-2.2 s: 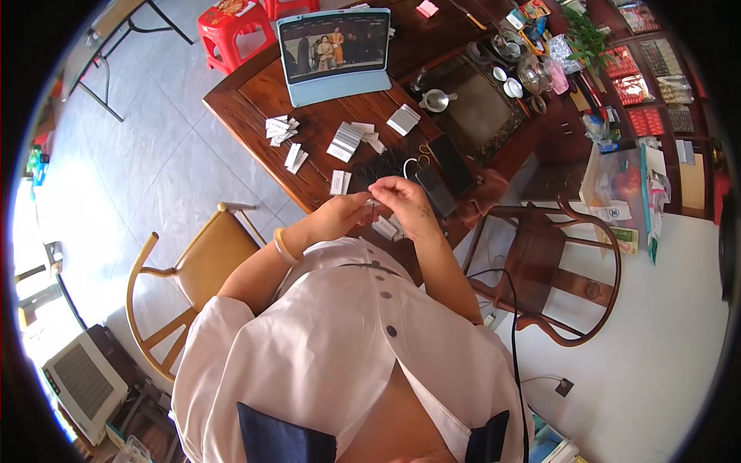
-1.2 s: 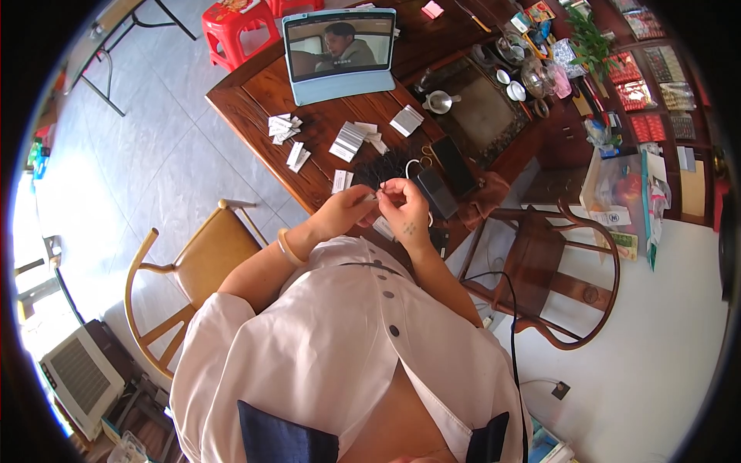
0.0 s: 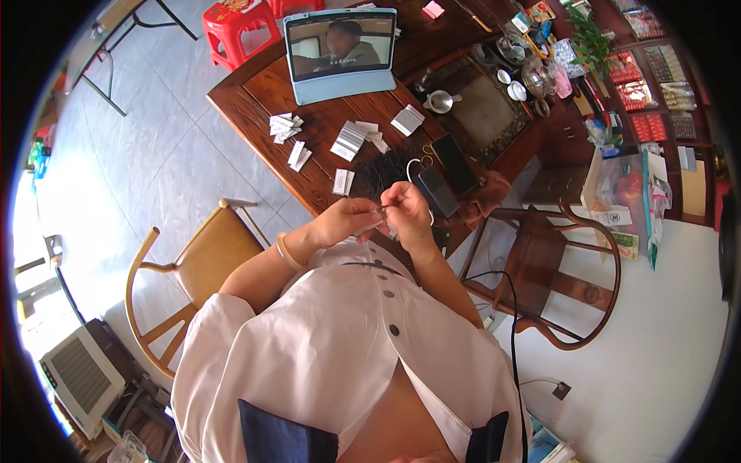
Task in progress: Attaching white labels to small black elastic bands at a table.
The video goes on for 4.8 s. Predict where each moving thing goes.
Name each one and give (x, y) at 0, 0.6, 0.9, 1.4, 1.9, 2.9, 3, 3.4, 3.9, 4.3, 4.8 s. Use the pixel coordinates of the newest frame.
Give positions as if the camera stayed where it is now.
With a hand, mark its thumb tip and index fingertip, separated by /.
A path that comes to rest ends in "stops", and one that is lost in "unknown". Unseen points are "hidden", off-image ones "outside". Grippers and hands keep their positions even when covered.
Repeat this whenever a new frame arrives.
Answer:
white paper label: (377, 215) (370, 206) (370, 199) (372, 203) (372, 208) hidden hidden hidden (375, 214) stops
thin black elastic band: (387, 206) (381, 203) (397, 193) (387, 198) (392, 200) (389, 208) (389, 208) (388, 212) (383, 203) (387, 196) (396, 195)
left hand: (379, 214)/(380, 223) (373, 208)/(376, 211) (376, 205)/(381, 205) (378, 207)/(381, 213) (374, 213)/(378, 214) (373, 200)/(377, 199) (372, 200)/(375, 199) (381, 213)/(383, 217) (373, 200)/(377, 201) (374, 197)/(383, 200) (379, 200)/(385, 201)
right hand: (386, 211)/(391, 194) (396, 190)/(385, 188) (426, 180)/(415, 172) (390, 195)/(382, 194) (385, 206)/(385, 207) (371, 221)/(375, 216) (372, 222)/(376, 216) (385, 219)/(393, 206) (383, 207)/(391, 201) (390, 197)/(393, 194) (404, 191)/(407, 189)

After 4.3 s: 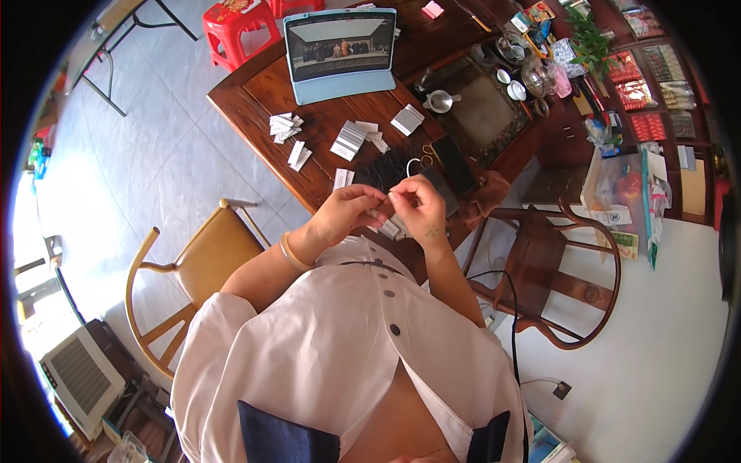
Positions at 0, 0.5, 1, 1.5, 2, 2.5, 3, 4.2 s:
white paper label: (373, 215) (373, 216) (372, 218) (372, 219) (369, 220) hidden hidden (314, 170)
left hand: (374, 197)/(383, 200) (379, 200)/(385, 201) (379, 207)/(382, 209) (375, 202)/(381, 206) (372, 202)/(378, 208) (345, 200)/(345, 204) (337, 195)/(340, 163) (347, 184)/(355, 188)
right hand: (391, 196)/(393, 194) (404, 191)/(407, 189) (406, 189)/(406, 188) (410, 180)/(402, 180) (382, 202)/(380, 199) (367, 212)/(369, 205) (373, 217)/(374, 209) (384, 231)/(393, 221)

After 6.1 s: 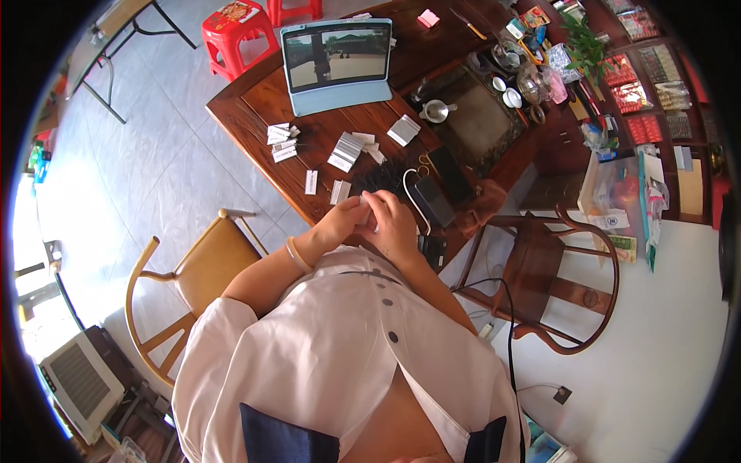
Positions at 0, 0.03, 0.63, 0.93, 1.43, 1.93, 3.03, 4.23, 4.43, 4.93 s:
white paper label: (365, 197) (363, 196) (334, 197) (323, 203) (327, 203) (344, 185) (357, 200) (365, 192) stops
thin black elastic band: hidden hidden hidden hidden hidden (383, 210) (370, 202) hidden hidden hidden
left hand: (368, 201)/(373, 211) (367, 202)/(373, 211) (338, 201)/(344, 206) (329, 206)/(332, 211) (337, 207)/(336, 210) (360, 191)/(355, 189) (371, 221)/(360, 210) (366, 200)/(364, 203) (367, 202)/(366, 202) (362, 207)/(368, 195)
right hand: (361, 226)/(369, 194) (361, 226)/(368, 193) (378, 219)/(386, 194) (373, 221)/(378, 219) (376, 218)/(383, 219) (389, 213)/(392, 212) (377, 220)/(379, 201) (373, 199)/(379, 199) stops

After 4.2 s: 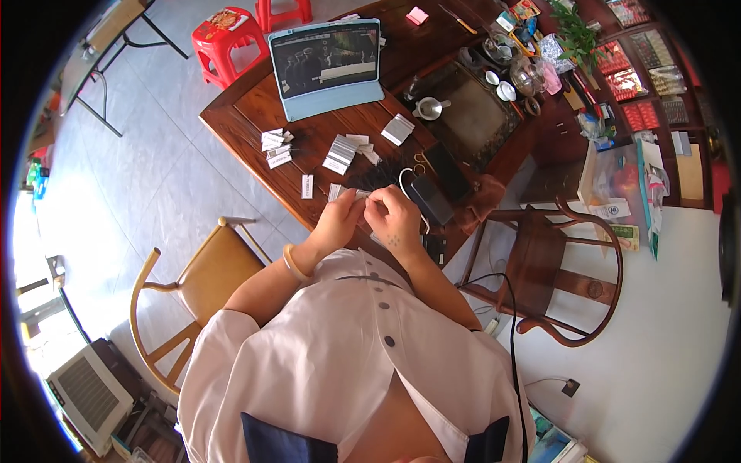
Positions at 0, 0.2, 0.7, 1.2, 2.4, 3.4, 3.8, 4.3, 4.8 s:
white paper label: (361, 194) (362, 195) (364, 198) hidden (371, 216) (367, 208) (366, 210) (371, 215) (370, 214)
thin black elastic band: hidden hidden hidden (365, 196) hidden (375, 202) (375, 209) stops
left hand: (363, 203)/(360, 206) (364, 204)/(362, 205) (358, 209)/(364, 198) (355, 207)/(359, 191) (369, 223)/(374, 221) (370, 208)/(374, 209) (369, 211)/(374, 215) (373, 215)/(377, 221) (372, 213)/(377, 220)
right hand: (369, 202)/(375, 201) (369, 202)/(375, 202) (369, 204)/(375, 203) (367, 204)/(370, 204) (379, 202)/(375, 197) (378, 205)/(381, 198) (381, 212)/(383, 198) stops

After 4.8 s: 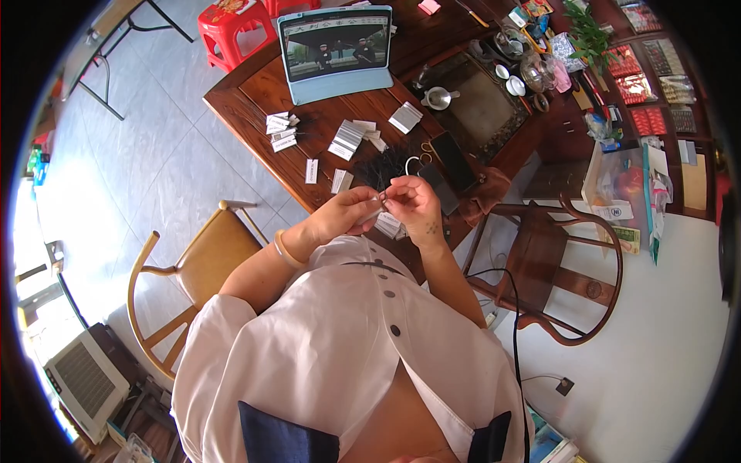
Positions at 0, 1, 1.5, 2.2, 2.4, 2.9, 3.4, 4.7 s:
white paper label: (376, 200) (369, 200) (373, 202) hidden hidden hidden (382, 221) hidden
left hand: (378, 200)/(382, 207) (378, 205)/(378, 200) (379, 212)/(374, 210) (378, 218)/(378, 204) (378, 221)/(382, 202) (377, 206)/(379, 203) (379, 207)/(381, 206) (376, 196)/(386, 196)
right hand: (387, 203)/(394, 181) (422, 180)/(409, 173) (405, 188)/(387, 185) (383, 207)/(385, 205) (378, 214)/(381, 209) (394, 205)/(397, 200) (388, 216)/(390, 209) (404, 187)/(406, 184)

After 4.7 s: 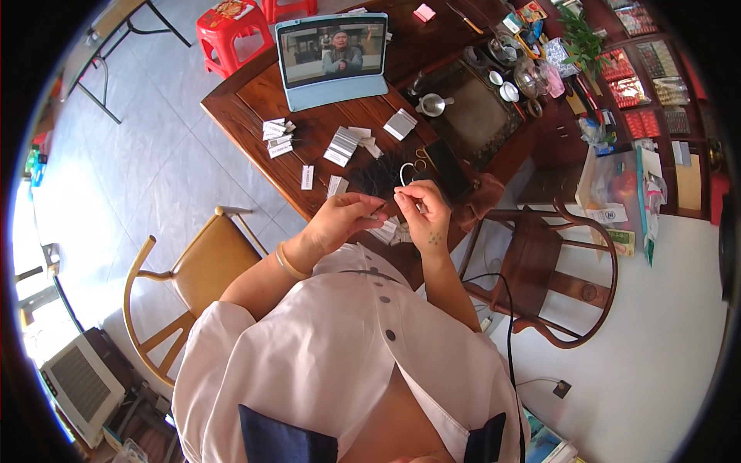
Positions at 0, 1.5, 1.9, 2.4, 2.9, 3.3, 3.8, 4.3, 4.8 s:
thin black elastic band: (388, 201) (377, 210) (378, 208) (381, 211) (382, 211) (382, 215) (385, 215) (378, 213) (369, 210)
left hand: (371, 203)/(380, 203) (370, 209)/(376, 214) (375, 212)/(379, 216) (376, 213)/(379, 218) (373, 211)/(377, 216) (376, 216)/(378, 221) (373, 216)/(373, 221) (373, 217)/(374, 220) (359, 205)/(371, 214)
right hand: (398, 194)/(400, 191) (386, 206)/(379, 202) (383, 210)/(379, 207) (385, 209)/(383, 209) (386, 211)/(384, 207) (386, 213)/(385, 210) (392, 209)/(393, 207) (384, 212)/(382, 211) (384, 198)/(375, 202)

